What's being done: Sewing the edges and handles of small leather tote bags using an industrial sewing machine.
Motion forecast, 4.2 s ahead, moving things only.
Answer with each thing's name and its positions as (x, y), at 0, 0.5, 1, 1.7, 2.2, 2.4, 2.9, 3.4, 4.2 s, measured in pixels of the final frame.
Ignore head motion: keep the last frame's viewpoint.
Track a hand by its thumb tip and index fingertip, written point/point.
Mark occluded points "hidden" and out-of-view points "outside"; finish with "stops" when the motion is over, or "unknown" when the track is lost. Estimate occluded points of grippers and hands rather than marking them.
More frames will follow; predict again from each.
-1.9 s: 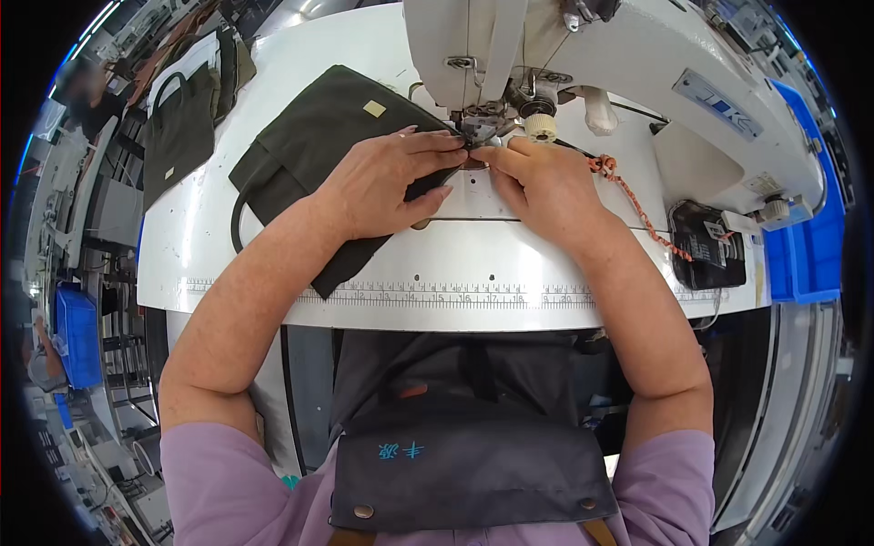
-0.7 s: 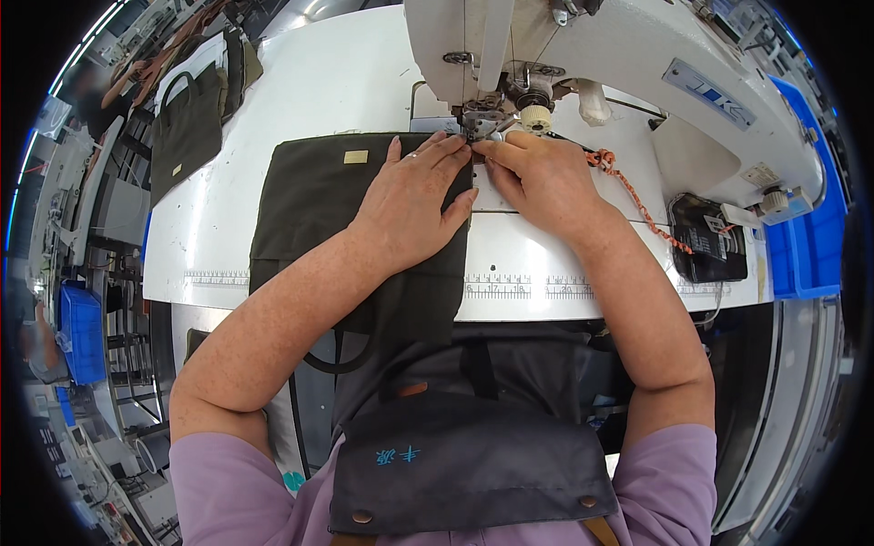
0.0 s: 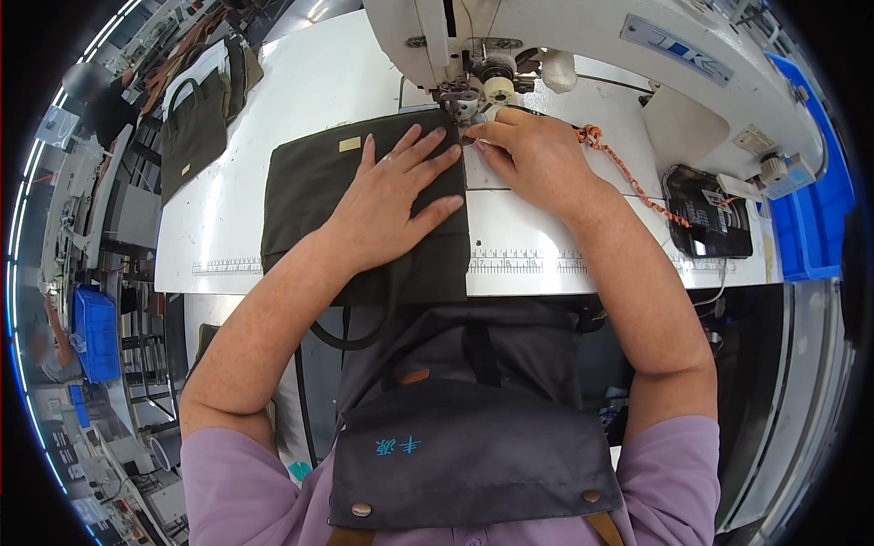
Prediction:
dark olive tote bag with gold label: (363, 207) (366, 206) (365, 194) (363, 151) (360, 140) (361, 125) (360, 118) (323, 219) (136, 290)
left hand: (445, 199)/(448, 148) (445, 261)/(456, 211) (433, 234)/(452, 201) (431, 161)/(453, 143) (442, 179)/(445, 142) (439, 154)/(445, 126) (436, 145)/(442, 113) (376, 332)/(387, 244) (105, 344)/(125, 340)
right hand: (486, 145)/(475, 133) (486, 184)/(475, 183) (499, 181)/(476, 178) (490, 152)/(478, 142) (479, 166)/(468, 155) (479, 161)/(471, 144) (483, 154)/(478, 146) (492, 143)/(482, 135) (510, 142)/(490, 128)

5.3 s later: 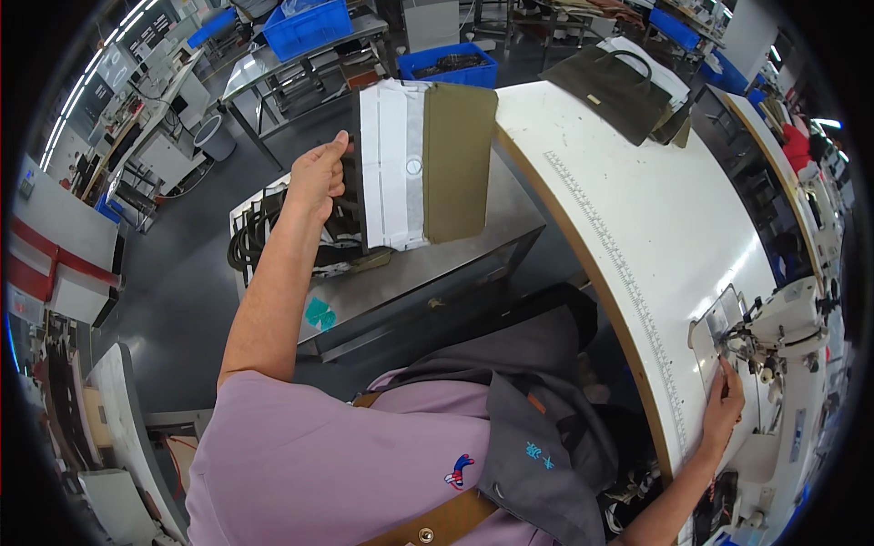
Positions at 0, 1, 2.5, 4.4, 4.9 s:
dark olive tote bag with gold label: (421, 164) (398, 167) (477, 187) stops
dark olive tote bag with gold label: (615, 93) (615, 93) (613, 95) (631, 308) (634, 310)
left hand: (343, 130)/(347, 148) (401, 145)/(401, 136) (577, 102)/(571, 86) (694, 334)/(715, 321) (679, 359)/(687, 341)
right hand: (721, 373)/(722, 359) (726, 381)/(727, 367) (715, 383)/(717, 371) (704, 370)/(705, 357) (699, 377)/(698, 364)

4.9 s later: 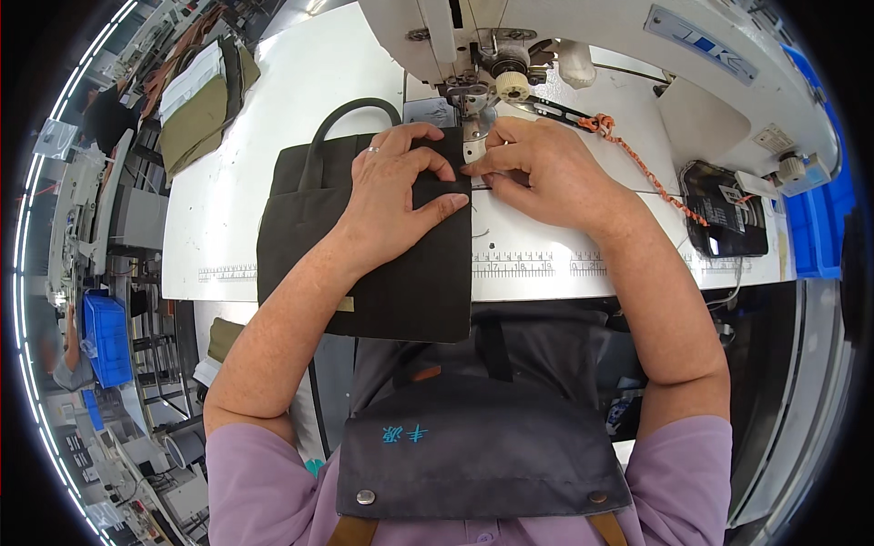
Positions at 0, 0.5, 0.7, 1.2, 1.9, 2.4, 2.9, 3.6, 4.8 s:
dark olive tote bag with gold label: (371, 235) (371, 233) (371, 233) (372, 232) (368, 218) (366, 204) (368, 178) stops
left hand: (455, 201)/(436, 179) (453, 192)/(444, 182) (453, 189)/(443, 188) (450, 184)/(442, 176) (441, 178)/(446, 158) (452, 189)/(450, 143) (458, 157)/(452, 120) (458, 151)/(452, 114) (460, 165)/(456, 119)
right hand: (498, 177)/(478, 173) (500, 174)/(478, 172) (499, 175)/(478, 172) (502, 166)/(488, 159) (496, 168)/(478, 161) (493, 165)/(476, 155) (498, 153)/(482, 138) (518, 82)/(516, 111) (529, 60)/(510, 85)

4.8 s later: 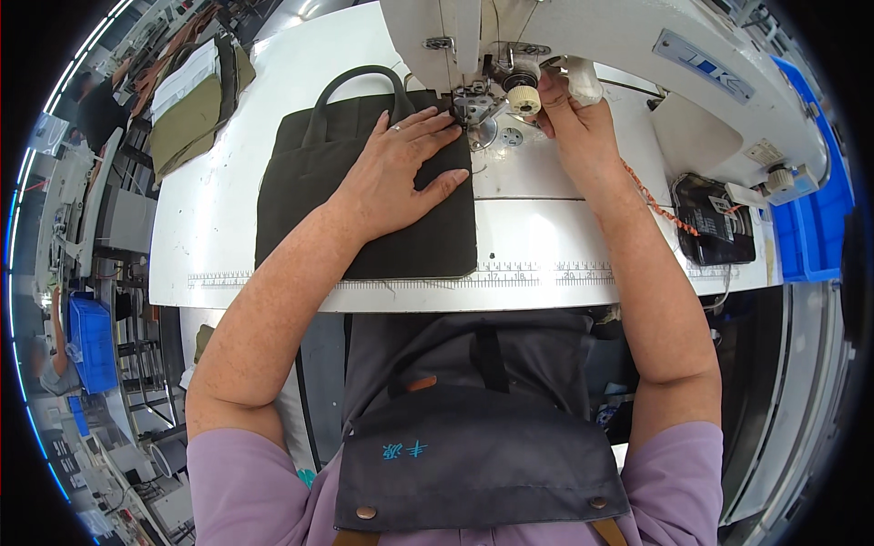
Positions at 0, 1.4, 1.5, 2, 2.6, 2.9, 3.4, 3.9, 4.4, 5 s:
dark olive tote bag with gold label: (367, 187) (367, 173) (366, 172) (364, 169) (362, 172) (362, 171) (367, 172) (365, 172) (365, 157) (365, 138)
thread snips with orange cord: hidden hidden (546, 120) (532, 114) (488, 153) (480, 155) (489, 157) (506, 168) (487, 179) (505, 162)
left hand: (458, 174)/(455, 129) (456, 158)/(445, 118) (460, 173)/(449, 133) (453, 174)/(429, 173) (430, 166)/(428, 170) (441, 176)/(437, 175) (459, 202)/(456, 153) (455, 208)/(462, 155) (450, 190)/(458, 137) (449, 200)/(453, 165)
right hand: (532, 73)/(511, 97) (517, 130)/(515, 123) (532, 119)/(532, 111) (533, 123)/(539, 116) (490, 158)/(484, 143) (484, 159)/(488, 149) (492, 158)/(495, 151) (496, 176)/(492, 153) (500, 183)/(481, 150) (510, 165)/(495, 148)

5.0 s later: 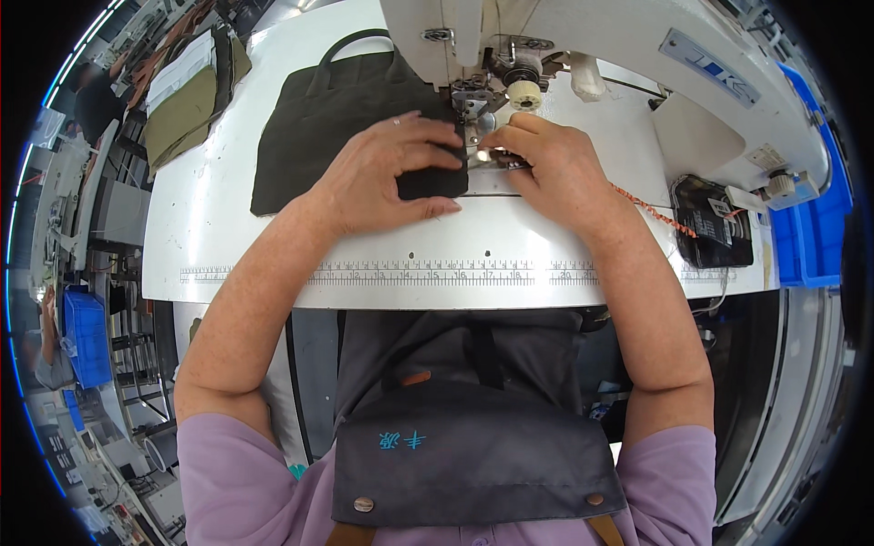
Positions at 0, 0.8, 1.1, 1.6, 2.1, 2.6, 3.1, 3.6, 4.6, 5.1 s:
dark olive tote bag with gold label: (361, 131) (360, 132) (357, 132) (359, 129) (361, 128) (358, 130) (355, 129) (353, 117) (345, 210) (356, 220)
thread snips with orange cord: (503, 158) (502, 186) (502, 182) (502, 216) (502, 215) (494, 188) (492, 198) (498, 177) (494, 157) (493, 157)
left hand: (445, 195)/(449, 160) (434, 179)/(440, 171) (431, 172)/(436, 166) (439, 202)/(443, 195) (436, 204)/(442, 197) (437, 197)/(441, 187) (407, 193)/(453, 181) (407, 172)/(460, 159) (432, 167)/(448, 134) (448, 179)/(459, 133)
right hand: (507, 161)/(492, 143) (499, 187)/(483, 169) (496, 186)/(479, 169) (498, 220)/(477, 199) (500, 221)/(482, 202) (483, 196)/(477, 174) (483, 200)/(472, 181) (500, 185)/(476, 159) (497, 168)/(476, 132) (497, 166)/(478, 133)

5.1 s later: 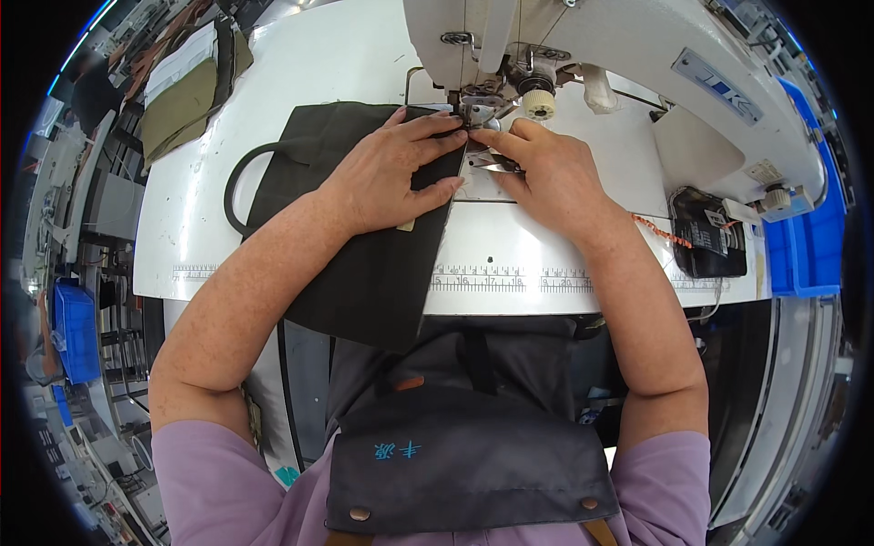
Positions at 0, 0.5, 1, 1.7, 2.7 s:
dark olive tote bag with gold label: (355, 221) (365, 227) (378, 226) stops
thread snips with orange cord: (497, 162) (512, 154) (544, 129) (579, 142) (579, 142)
left hand: (450, 184)/(463, 137) (460, 190)/(470, 142) (469, 181)/(470, 135) (450, 344)/(475, 276) (435, 323)/(451, 313)
right hand: (498, 172)/(481, 138) (512, 162)/(500, 138) (533, 138)/(541, 121) (485, 336)/(485, 318) (457, 319)/(458, 340)

